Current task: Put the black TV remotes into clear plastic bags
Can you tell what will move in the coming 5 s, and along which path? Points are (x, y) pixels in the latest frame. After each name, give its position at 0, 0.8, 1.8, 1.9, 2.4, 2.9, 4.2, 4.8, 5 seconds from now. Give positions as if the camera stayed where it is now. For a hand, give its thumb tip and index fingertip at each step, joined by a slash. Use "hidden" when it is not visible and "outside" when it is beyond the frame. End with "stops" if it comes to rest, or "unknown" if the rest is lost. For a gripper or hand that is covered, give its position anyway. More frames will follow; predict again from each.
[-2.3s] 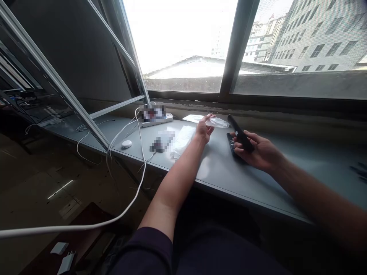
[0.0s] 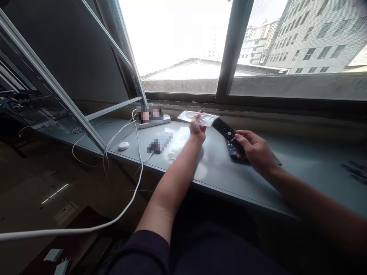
black TV remote: (228, 135) (227, 135) (228, 133) (225, 133) (225, 130) (225, 128) (217, 123) (217, 120) (219, 119)
clear plastic bag: (197, 118) (197, 119) (209, 110) (205, 109) (213, 107) (219, 115) (212, 118) (215, 118) (218, 119)
left hand: (199, 114)/(200, 110) (197, 114)/(199, 111) (221, 115)/(219, 115) (216, 113)/(215, 113) (225, 115)/(224, 117) (223, 114)/(224, 118) (219, 117)/(214, 117) (229, 125)/(225, 124) (234, 128)/(231, 128)

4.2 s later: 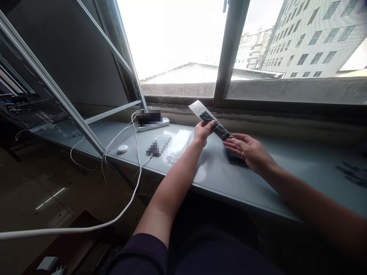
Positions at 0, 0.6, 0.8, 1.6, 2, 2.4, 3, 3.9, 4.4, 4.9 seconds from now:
black TV remote: (215, 126) (215, 123) (217, 123) (210, 119) (213, 120) (217, 122) (225, 120) (234, 127) (230, 128) (224, 124)
clear plastic bag: (210, 121) (213, 121) (216, 122) (212, 120) (215, 122) (218, 123) (225, 121) (235, 129) (231, 129) (229, 126)
left hand: (217, 120)/(212, 120) (227, 128)/(223, 127) (231, 131)/(228, 131) (226, 126)/(223, 126) (228, 128)/(224, 128) (230, 131)/(227, 130) (234, 137)/(233, 130) (227, 123)/(226, 126) (221, 120)/(224, 124) (213, 116)/(212, 118)
right hand: (230, 139)/(233, 136) (230, 139)/(230, 136) (231, 138)/(229, 135) (233, 136)/(232, 136) (235, 135)/(234, 135) (235, 135)/(234, 135) (235, 134)/(234, 129) (237, 133)/(236, 131) (237, 137)/(236, 128) unknown

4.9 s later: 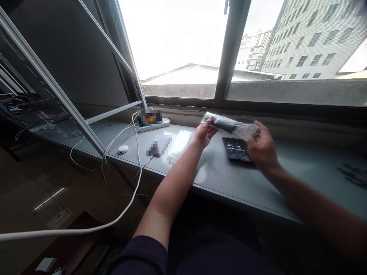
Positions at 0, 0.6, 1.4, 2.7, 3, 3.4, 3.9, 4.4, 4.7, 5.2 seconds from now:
black TV remote: (225, 125) (240, 136) (234, 140) (235, 128) (235, 131) (234, 137) (221, 136) (211, 144) (209, 148) (209, 148)
clear plastic bag: (229, 127) (245, 143) (236, 146) (237, 133) (240, 138) (236, 141) (221, 137) (211, 149) (209, 153) (209, 153)
left hand: (213, 117)/(213, 118) (232, 123)/(238, 121) (232, 127)/(230, 127) (230, 125)/(230, 120) (227, 125)/(230, 120) (218, 118)/(226, 128) (217, 126)/(213, 123) (212, 137)/(206, 129) (209, 131)/(202, 132) (205, 135)/(197, 138)

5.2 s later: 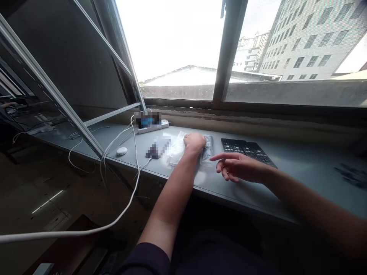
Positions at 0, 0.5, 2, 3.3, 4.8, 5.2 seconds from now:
clear plastic bag: (180, 147) (182, 143) (220, 134) (222, 132) (216, 131) (220, 132)
left hand: (204, 137)/(196, 139) (200, 128)/(200, 123) (223, 123)/(225, 129) (225, 125)/(222, 130) (228, 129)/(225, 130) (236, 135)/(237, 138)
right hand: (222, 162)/(210, 161) (222, 161)/(211, 160) (228, 141)/(230, 138) (229, 144)/(224, 140) (225, 148)/(222, 137) (223, 151)/(219, 142)

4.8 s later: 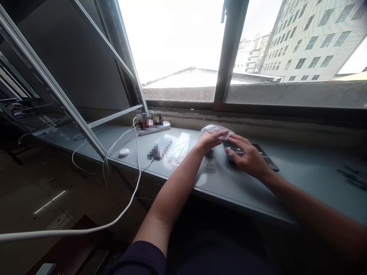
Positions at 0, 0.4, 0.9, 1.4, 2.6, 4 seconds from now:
clear plastic bag: (218, 132) (221, 134) (231, 139) (216, 134) (206, 130) (205, 128)
left hand: (229, 131)/(227, 132) (237, 137)/(238, 139) (228, 130)/(233, 134) (198, 121)/(205, 119) (206, 123)/(206, 123) (207, 121)/(204, 118)
right hand: (227, 149)/(223, 138) (224, 152)/(220, 143) (225, 152)/(223, 136) (222, 156)/(218, 143) (235, 144)/(230, 138) (258, 149)/(258, 149)

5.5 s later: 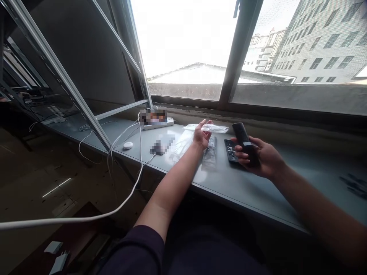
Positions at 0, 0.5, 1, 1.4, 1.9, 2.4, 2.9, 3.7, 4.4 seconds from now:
black TV remote: (245, 144) (247, 143) (249, 144) (248, 142) (247, 143) (244, 144) (243, 145) (241, 137) (258, 153)
left hand: (206, 120)/(207, 119) (208, 120)/(207, 118) (211, 121)/(210, 119) (209, 122)/(209, 121) (210, 122)/(211, 122) (209, 123)/(209, 123) (210, 122)/(210, 123) (199, 120)/(200, 119) (198, 122)/(201, 120)
right hand: (245, 138)/(234, 139) (250, 138)/(239, 136) (247, 137)/(240, 137) (252, 137)/(239, 135) (249, 137)/(237, 136) (248, 137)/(238, 137) (245, 138)/(235, 138) (238, 145)/(245, 133) (231, 155)/(232, 143)

